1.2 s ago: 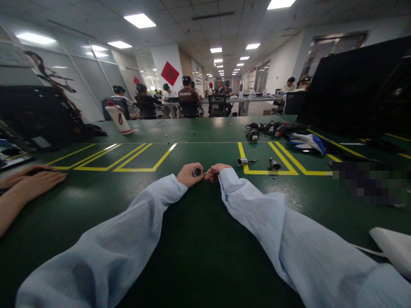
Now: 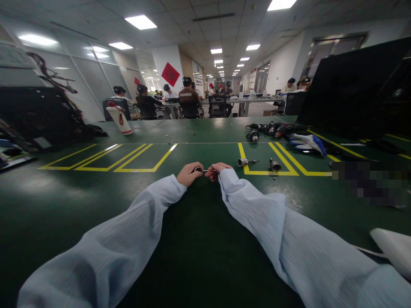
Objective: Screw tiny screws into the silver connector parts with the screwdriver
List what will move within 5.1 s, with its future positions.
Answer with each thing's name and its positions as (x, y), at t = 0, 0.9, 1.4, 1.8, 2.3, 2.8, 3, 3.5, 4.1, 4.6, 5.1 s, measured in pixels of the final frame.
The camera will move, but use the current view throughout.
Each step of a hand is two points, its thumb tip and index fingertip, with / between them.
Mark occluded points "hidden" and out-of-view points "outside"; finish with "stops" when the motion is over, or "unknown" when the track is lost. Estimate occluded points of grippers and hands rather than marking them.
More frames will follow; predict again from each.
purple-handled screwdriver: (211, 171) (213, 169) (214, 170) (213, 170) (217, 164) (235, 160) (241, 159) (233, 174) (230, 207) (227, 207) (233, 199)
silver connector part: (197, 170) (195, 168) (166, 156) (169, 157) (199, 165) (229, 175) (230, 175) (226, 174) stops
silver connector part: (243, 163) (243, 163) (243, 163) (243, 163) (243, 163) (237, 168) (235, 170) (226, 177) (212, 211) (208, 204) (203, 201)
left hand: (201, 173)/(202, 173) (195, 167)/(198, 171) (171, 157)/(169, 159) (176, 159)/(171, 159) (205, 170)/(204, 163) (233, 181)/(237, 173) (235, 183)/(237, 169) (225, 189)/(224, 170) (205, 215)/(218, 206) (212, 216)/(218, 214) (201, 203)/(212, 201)
right hand: (211, 166)/(210, 169) (217, 164)/(214, 165) (216, 165)/(214, 165) (215, 164)/(214, 167) (218, 159)/(218, 162) (237, 164)/(235, 163) (240, 164)/(236, 162) (223, 177)/(224, 174) (213, 221)/(220, 208) (220, 220)/(217, 211) (223, 197)/(220, 196)

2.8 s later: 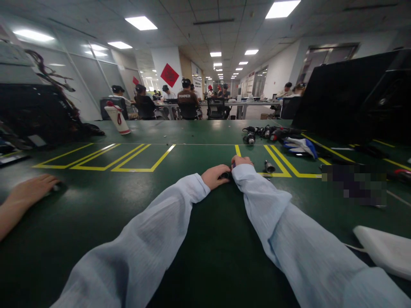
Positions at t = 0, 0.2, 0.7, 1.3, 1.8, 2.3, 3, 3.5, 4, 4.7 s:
purple-handled screwdriver: (232, 162) (237, 161) (229, 174) (225, 205) (223, 206) (229, 198) (254, 174) (263, 174) (246, 190) (241, 205)
silver connector part: (233, 169) (231, 171) (222, 177) (209, 209) (205, 202) (200, 199) (202, 200) (201, 197) (197, 193) (197, 188)
left hand: (229, 182)/(233, 174) (231, 184)/(233, 170) (221, 189)/(220, 170) (202, 212)/(214, 205) (209, 214)/(214, 213) (198, 202)/(208, 200) (200, 201)/(207, 193) (200, 200)/(205, 191) (199, 199)/(201, 187) (200, 196)/(198, 181)
right hand: (233, 165)/(232, 164) (236, 166)/(232, 164) (219, 177)/(220, 174) (209, 218)/(216, 206) (216, 218)/(213, 209) (219, 196)/(216, 195) (251, 184)/(247, 183) (257, 186)/(255, 183) (242, 198)/(241, 198) (228, 202)/(221, 201)

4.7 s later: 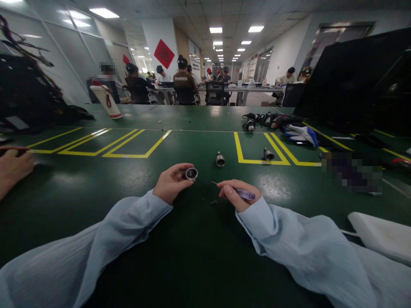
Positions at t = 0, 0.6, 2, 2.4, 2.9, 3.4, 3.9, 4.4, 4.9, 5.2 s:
purple-handled screwdriver: (238, 192) (243, 191) (237, 208) (227, 220) (226, 222) (239, 214) (242, 192) (243, 194) (236, 205) (231, 209)
silver connector part: (191, 174) (192, 175) (202, 192) stops
left hand: (195, 182)/(192, 167) (198, 185)/(194, 169) (204, 199)/(203, 182) (204, 197)/(202, 185) (202, 195)/(202, 186) (203, 195)/(201, 186) (201, 194)/(199, 183) (203, 194)/(201, 182) (204, 194)/(202, 180) (205, 194)/(202, 184)
right hand: (224, 188)/(217, 187) (229, 183)/(226, 200) (223, 206)/(222, 209) (215, 217)/(214, 220) (215, 220)/(212, 222) (222, 209)/(223, 216) (229, 184)/(233, 196) (226, 188)/(234, 201) (222, 201)/(221, 206) (216, 206)/(216, 209)

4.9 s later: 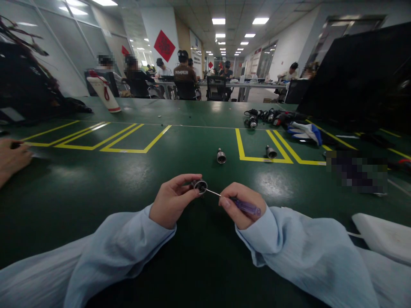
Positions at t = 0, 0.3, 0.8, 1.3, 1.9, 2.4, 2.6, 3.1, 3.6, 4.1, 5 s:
purple-handled screwdriver: (238, 204) (232, 208) (232, 214) (230, 199) (244, 187) (232, 202) (230, 205) (229, 211) (227, 214) stops
left hand: (204, 192)/(202, 177) (205, 192)/(202, 181) (202, 190)/(199, 182) (200, 187)/(196, 176) (201, 189)/(198, 177) (201, 190)/(199, 178) (204, 192)/(202, 180) (200, 190)/(203, 186) (198, 190)/(201, 185) stops
right hand: (223, 200)/(222, 205) (217, 205)/(217, 208) (218, 211)/(218, 213) (216, 198)/(218, 203) (226, 186)/(232, 197) (219, 200)/(217, 203) (215, 205)/(213, 207) (215, 208)/(213, 211) (213, 212)/(211, 213) stops

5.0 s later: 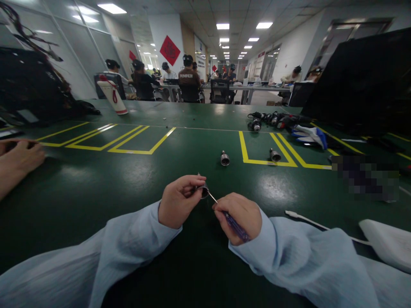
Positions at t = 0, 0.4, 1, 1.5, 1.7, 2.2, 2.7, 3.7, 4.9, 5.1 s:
purple-handled screwdriver: (230, 219) (228, 215) (214, 185) (213, 185) (213, 185) (213, 185) (212, 185) (223, 175) (217, 182) (215, 178)
silver connector part: (202, 191) (190, 169) (185, 141) (188, 139) (186, 138) (186, 138) (189, 139) (192, 173) (196, 181) (194, 178)
left hand: (204, 190)/(205, 186) (191, 170)/(192, 165) (186, 142)/(189, 138) (190, 141)/(188, 129) (198, 160)/(199, 149) (188, 155)/(188, 144) (192, 142)/(191, 137) (197, 175)/(197, 176) (199, 181)/(201, 181) (200, 178)/(200, 180)
right hand: (220, 215)/(216, 218) (216, 212)/(212, 213) (209, 193)/(206, 191) (209, 192)/(206, 191) (209, 193)/(207, 192) (210, 193)/(206, 192) (209, 193)/(204, 191) (215, 176)/(219, 176) (211, 179)/(211, 180) (212, 177)/(213, 177)

